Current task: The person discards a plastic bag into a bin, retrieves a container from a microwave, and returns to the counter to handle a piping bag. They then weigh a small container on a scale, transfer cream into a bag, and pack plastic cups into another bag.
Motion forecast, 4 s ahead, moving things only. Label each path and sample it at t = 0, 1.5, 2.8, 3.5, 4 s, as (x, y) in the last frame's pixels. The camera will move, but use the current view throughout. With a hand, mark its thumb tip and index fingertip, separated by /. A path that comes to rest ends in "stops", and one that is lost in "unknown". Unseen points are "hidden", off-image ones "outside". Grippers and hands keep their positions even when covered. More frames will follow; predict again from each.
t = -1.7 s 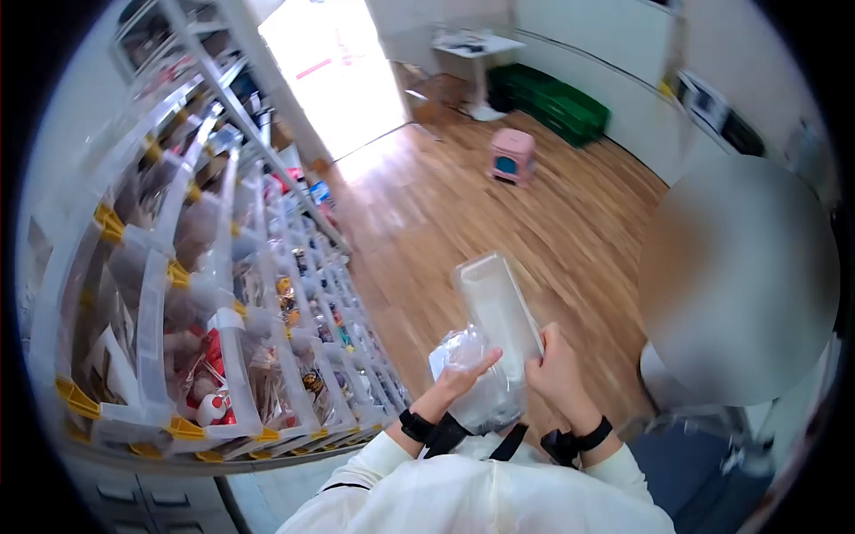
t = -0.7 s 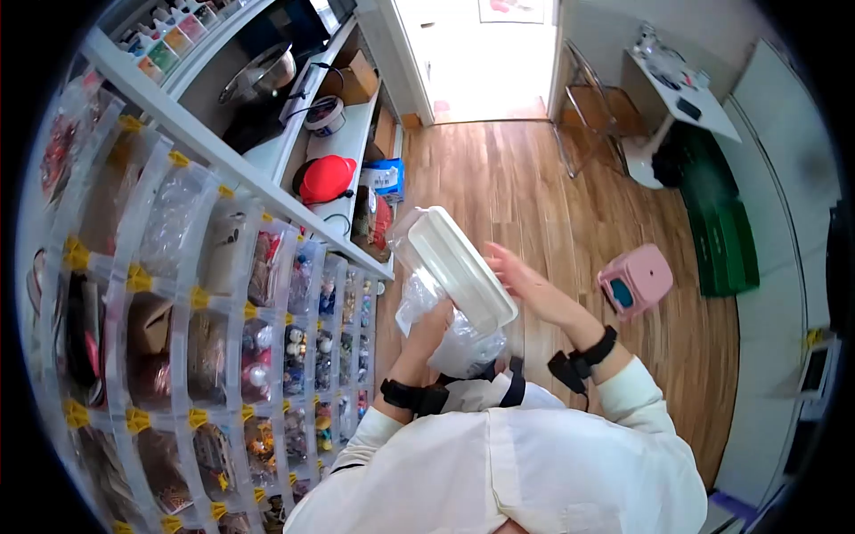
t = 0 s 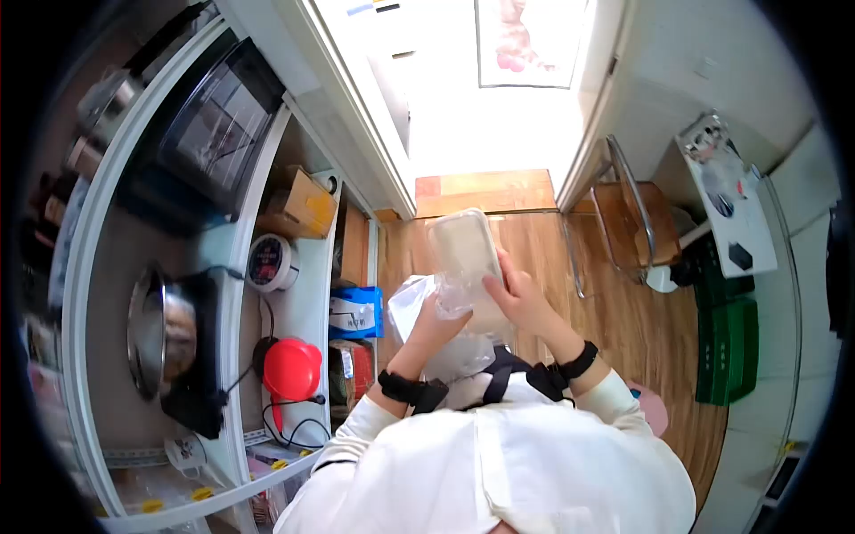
white tray with clear lid: (470, 270) (447, 0) (345, 23) (332, 63) (322, 62)
plastic bag of white trays: (434, 334) (441, 17) (350, 22) (345, 69) (337, 70)
white cabinet door: hidden (386, 36) (386, 36) (413, 43) (410, 45)
left hand: (468, 302)/(465, 283) (443, 9)/(444, 9) (341, 22)/(341, 26) (329, 61)/(332, 64) (328, 63)/(329, 66)
right hand: (490, 281)/(489, 246) outside (379, 16)/(378, 17) (396, 57)/(392, 63) (388, 66)/(389, 68)

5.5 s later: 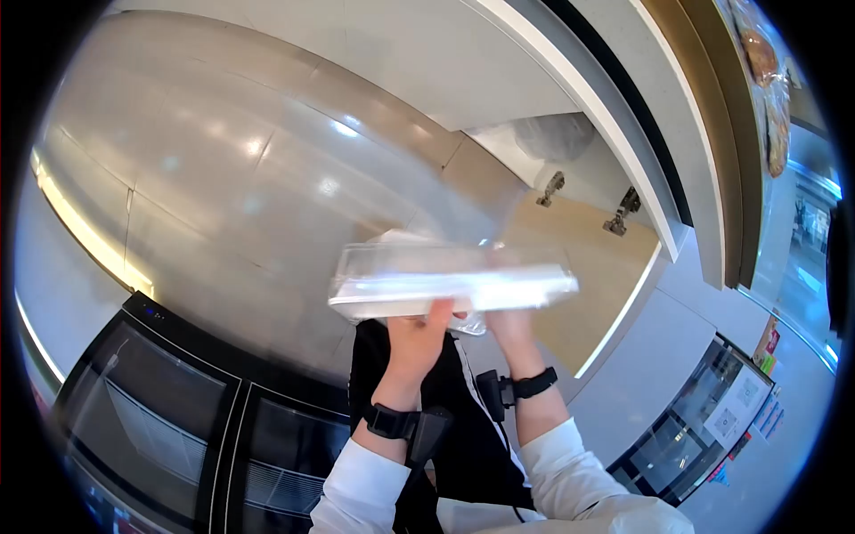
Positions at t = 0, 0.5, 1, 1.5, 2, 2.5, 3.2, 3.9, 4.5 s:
white tray with clear lid: (452, 283) (375, 358) (388, 365) (416, 282) (559, 189) hidden hidden hidden hidden
plastic bag of white trays: (407, 247) (539, 203) hidden hidden hidden hidden hidden hidden hidden
left hand: (445, 290)/(448, 285) (364, 364)/(363, 369) (377, 371)/(379, 375) (411, 293)/(407, 301) (443, 274)/(439, 271) (306, 402)/(319, 394) outside/(333, 533) (571, 495)/(562, 496) outside
right hand: (478, 277)/(488, 252) (559, 259)/(553, 252) (606, 171)/(612, 167) (542, 208)/(531, 194) (568, 207)/(566, 208) (622, 287)/(628, 262) (408, 349)/(407, 334) (423, 380)/(421, 369) (440, 487)/(434, 480)

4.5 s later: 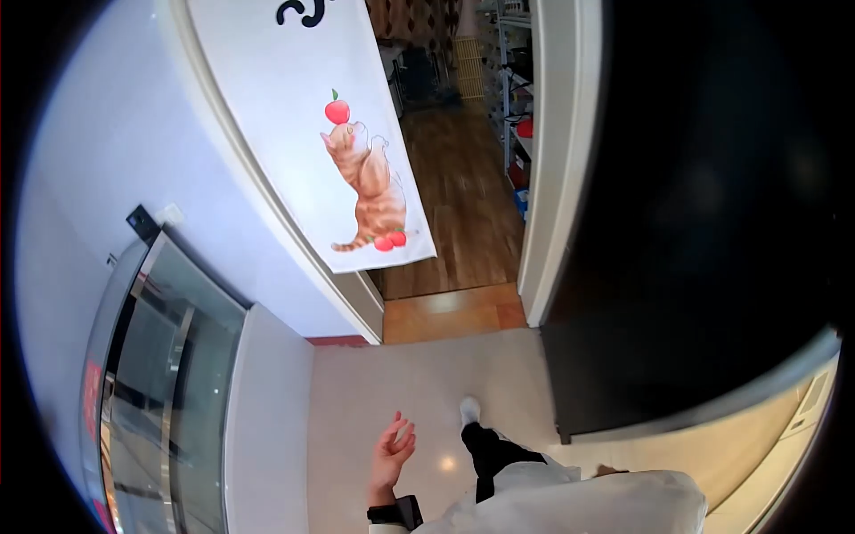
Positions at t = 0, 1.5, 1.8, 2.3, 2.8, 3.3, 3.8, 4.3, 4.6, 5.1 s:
left hand: (411, 442)/(403, 417) (390, 128)/(389, 131) (405, 109)/(404, 111) (427, 72)/(429, 73) (429, 62)/(430, 64) (468, 48)/(470, 49) (489, 52)/(491, 53) (528, 53)/(530, 54) (551, 53)/(553, 55) (592, 60)/(594, 62)
right hand: (591, 473)/(596, 474) (498, 164)/(498, 168) (470, 110)/(468, 112) (486, 132)/(487, 134) (480, 90)/(481, 92) (471, 102)/(472, 104) (490, 90)/(490, 92) (494, 84)/(494, 87) (529, 89)/(530, 91) (555, 94)/(553, 96)

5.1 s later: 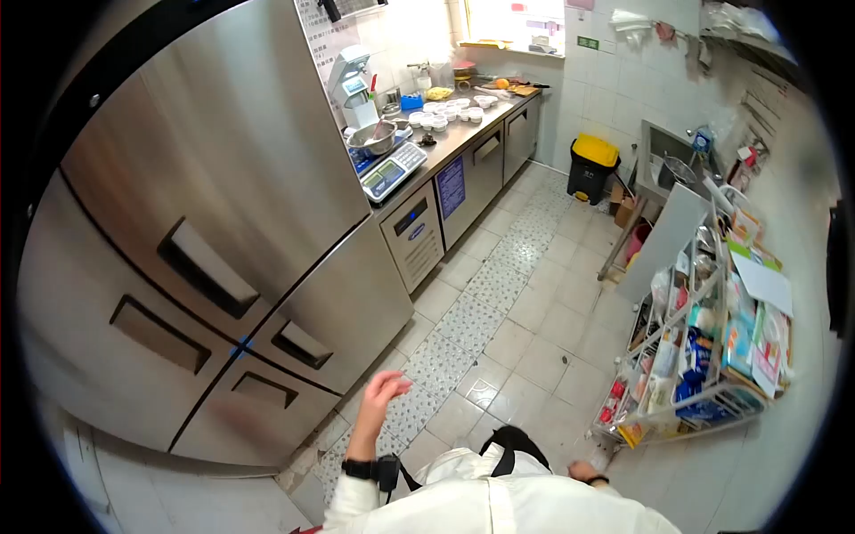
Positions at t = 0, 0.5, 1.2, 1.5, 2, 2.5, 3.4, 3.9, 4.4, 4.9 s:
dark chocolate piping bag: (426, 140) (426, 140) (426, 140) (426, 140) (426, 140) (423, 142) (409, 96) (408, 103) (411, 96) (413, 93)
left hand: (395, 379)/(400, 371) (402, 198)/(406, 196) (414, 168)/(411, 161) (424, 160)/(414, 151) (423, 163)/(411, 151) (423, 157)/(414, 148) (391, 93)/(400, 93) (399, 98)/(405, 99) (403, 89)/(407, 91) (408, 85)/(406, 89)
right hand: (567, 467)/(568, 468) (554, 357)/(555, 352) (458, 146)/(455, 147) (441, 136)/(436, 134) (433, 134)/(423, 126) (427, 142)/(417, 136) (421, 99)/(421, 90) (414, 101)/(409, 102) (416, 99)/(408, 97) (416, 91)/(407, 96)

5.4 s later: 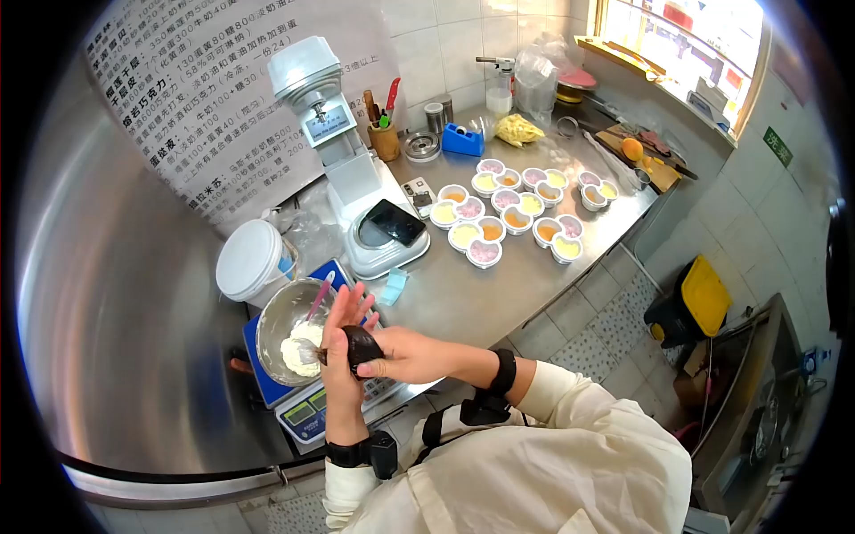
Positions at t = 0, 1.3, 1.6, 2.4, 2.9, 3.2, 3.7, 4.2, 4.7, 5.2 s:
dark chocolate piping bag: (358, 347) (400, 346) (394, 345) (378, 347) (379, 346) (389, 342) (379, 376) (342, 416) (250, 370) (248, 375)
left hand: (335, 326)/(346, 284) (374, 325)/(401, 307) (372, 325)/(391, 307) (357, 329)/(362, 299) (360, 329)/(374, 301) (367, 331)/(382, 305) (359, 365)/(379, 349) (321, 408)/(331, 397) (262, 371)/(254, 371) (256, 382)/(253, 386)
right hand: (363, 366)/(347, 347) (411, 310)/(383, 316) (406, 334)/(383, 325) (384, 362)/(373, 340) (390, 337)/(377, 339) (390, 348)/(385, 343) (383, 392)/(376, 387) (366, 414)/(357, 405) (497, 375)/(496, 367) (579, 384)/(577, 381)

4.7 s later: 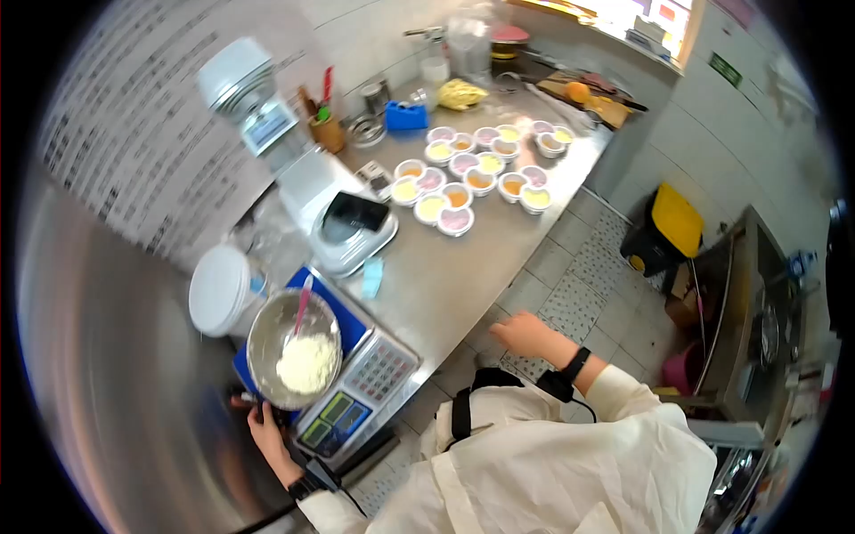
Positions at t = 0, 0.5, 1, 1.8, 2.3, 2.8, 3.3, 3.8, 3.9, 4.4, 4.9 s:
clear bag of plastic cups: (470, 43) (470, 43) (470, 43) (470, 43) (470, 43) (454, 43) outside (623, 117) (622, 161) (519, 256) (463, 337)
right hand: (501, 339)/(498, 331) (582, 329)/(579, 325) unknown

